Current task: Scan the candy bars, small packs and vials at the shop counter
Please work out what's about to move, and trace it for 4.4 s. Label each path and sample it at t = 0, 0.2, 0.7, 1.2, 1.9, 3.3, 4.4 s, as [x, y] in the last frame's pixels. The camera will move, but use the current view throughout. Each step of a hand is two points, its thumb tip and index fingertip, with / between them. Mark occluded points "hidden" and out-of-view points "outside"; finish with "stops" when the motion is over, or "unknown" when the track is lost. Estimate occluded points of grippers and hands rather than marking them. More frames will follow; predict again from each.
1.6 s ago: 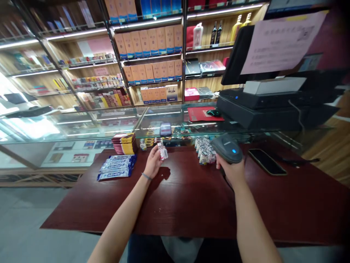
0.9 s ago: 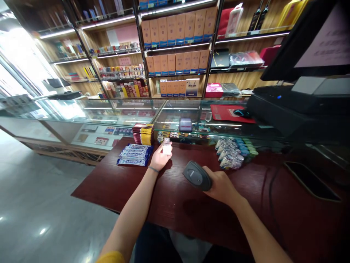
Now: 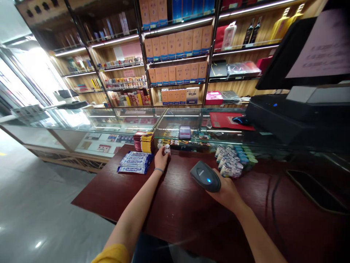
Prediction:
gray handheld barcode scanner: [206, 177] [207, 177] [208, 177] [210, 175] [250, 164] [247, 166] [203, 179]
small clear vial with yellow-green contents: hidden hidden hidden hidden hidden [173, 155] [159, 152]
left hand: [170, 152]/[167, 147] [169, 150]/[167, 145] [169, 148]/[166, 142] [168, 148]/[166, 141] [195, 156]/[191, 146] [171, 155]/[170, 149] [157, 151]/[152, 144]
right hand: [207, 184]/[206, 176] [208, 183]/[207, 176] [208, 183]/[208, 178] [209, 183]/[209, 173] [236, 169]/[238, 170] [232, 173]/[235, 172] [205, 188]/[203, 176]

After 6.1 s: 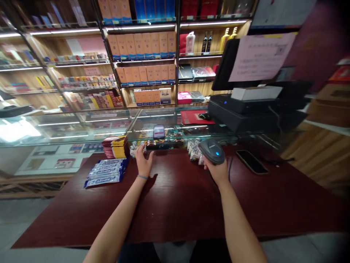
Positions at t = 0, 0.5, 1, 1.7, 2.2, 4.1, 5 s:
gray handheld barcode scanner: [212, 151] [232, 149] [218, 152] [201, 155] [169, 184] [186, 165] [237, 149]
small clear vial with yellow-green contents: hidden [195, 153] [194, 154] [146, 157] [139, 161] [131, 156] [131, 157]
left hand: [153, 151]/[145, 144] [193, 157]/[189, 146] [195, 158]/[195, 151] [143, 157]/[142, 150] [135, 157]/[138, 152] [132, 157]/[125, 150] [206, 165]/[203, 152]
right hand: [202, 156]/[204, 160] [220, 151]/[222, 159] unknown

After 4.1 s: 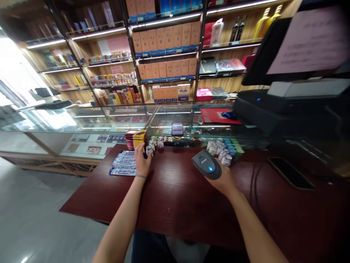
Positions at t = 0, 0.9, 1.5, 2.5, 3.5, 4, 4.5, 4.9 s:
gray handheld barcode scanner: [207, 165] [276, 155] [270, 155] [194, 175] [203, 168] [207, 166] [209, 165] [236, 154]
small clear vial with pink contents: [226, 159] [226, 161] [213, 156] [163, 153] [161, 147] stops
left hand: [151, 151]/[145, 143] [228, 168]/[226, 154] [214, 159]/[209, 148] [160, 152]/[158, 144] [163, 151]/[162, 144] [162, 149]/[161, 142] [163, 150]/[161, 140] [181, 150]/[179, 141]
right hand: [204, 171]/[206, 161] [258, 158]/[259, 167] [251, 158]/[253, 166] [196, 183]/[195, 174] [204, 175]/[204, 167] [205, 175]/[206, 165] [206, 173]/[206, 159] [226, 159]/[230, 155]

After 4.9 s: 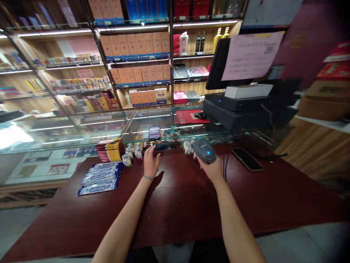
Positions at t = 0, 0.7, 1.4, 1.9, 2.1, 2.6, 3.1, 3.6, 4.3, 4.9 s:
gray handheld barcode scanner: [204, 150] [227, 147] [194, 154] [168, 180] [169, 179] [174, 171] [177, 169] [178, 167] [199, 150] [226, 146]
small clear vial with pink contents: [196, 153] [198, 152] [153, 157] [134, 160] [134, 159] [136, 161] stops
left hand: [158, 154]/[155, 145] [199, 158]/[199, 148] [151, 159]/[147, 151] [132, 158]/[135, 156] [130, 158]/[136, 156] [139, 162]/[131, 153] [139, 164]/[135, 155] [139, 163]/[133, 152] [159, 157]/[155, 148] [193, 154]/[188, 142]
right hand: [197, 157]/[200, 152] [217, 150]/[219, 156] [190, 162]/[192, 156] [173, 187]/[169, 179] [173, 186]/[168, 175] [176, 178]/[175, 168] [178, 176]/[176, 168] [178, 176]/[178, 169] [194, 158]/[198, 152] [216, 149]/[218, 156]

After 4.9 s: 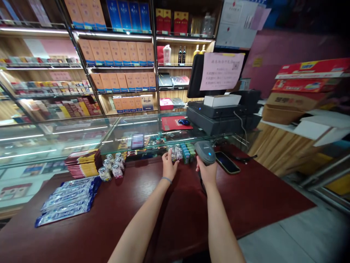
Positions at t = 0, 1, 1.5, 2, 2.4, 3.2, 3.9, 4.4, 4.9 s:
gray handheld barcode scanner: [206, 153] [160, 179] [149, 197] [152, 191] [151, 191] [180, 155] [208, 150] [208, 150] [188, 155]
small clear vial with yellow-green contents: [173, 156] [117, 181] [105, 182] [98, 182] [101, 181] stops
small clear vial with pink contents: hidden [179, 155] [179, 155] [179, 155] [179, 155] [179, 155] [179, 155] [178, 155] [150, 165]
left hand: [177, 161]/[172, 149] [111, 181]/[113, 170] [97, 181]/[97, 168] [100, 186]/[98, 176] [102, 186]/[101, 176] [100, 181]/[91, 175] [173, 160]/[170, 148] [180, 160]/[180, 151] [151, 167]/[145, 156]
right hand: [196, 156]/[199, 162] [161, 189]/[159, 173] [155, 204]/[148, 194] [155, 197]/[151, 185] [155, 196]/[151, 186] [177, 162]/[182, 154] [205, 157]/[208, 148] [204, 156]/[206, 151] [184, 161]/[186, 158]

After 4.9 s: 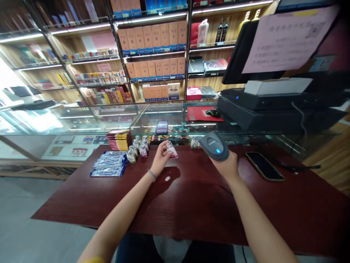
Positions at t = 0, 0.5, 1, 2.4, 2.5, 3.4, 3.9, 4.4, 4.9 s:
gray handheld barcode scanner: [214, 147] [188, 170] [184, 176] [190, 169] [190, 169] [236, 146] [237, 145] [199, 160] [187, 172]
small clear vial with pink contents: [172, 150] [148, 156] [149, 156] [142, 155] stops
small clear vial with yellow-green contents: hidden hidden hidden [190, 142] [190, 142] [195, 141] [192, 141] [162, 152] [153, 152]
left hand: [173, 152]/[169, 141] [145, 155]/[147, 148] [146, 155]/[148, 148] [140, 159]/[142, 150] [140, 159]/[142, 149] [197, 146]/[194, 136] [194, 144]/[192, 137] [159, 152]/[158, 144] [151, 152]/[151, 144]
right hand: [209, 152]/[211, 150] [192, 175]/[186, 170] [190, 182]/[183, 172] [195, 175]/[188, 167] [195, 174]/[189, 166] [224, 150]/[228, 149] [225, 150]/[229, 149] [198, 167]/[199, 154] [193, 178]/[187, 169]

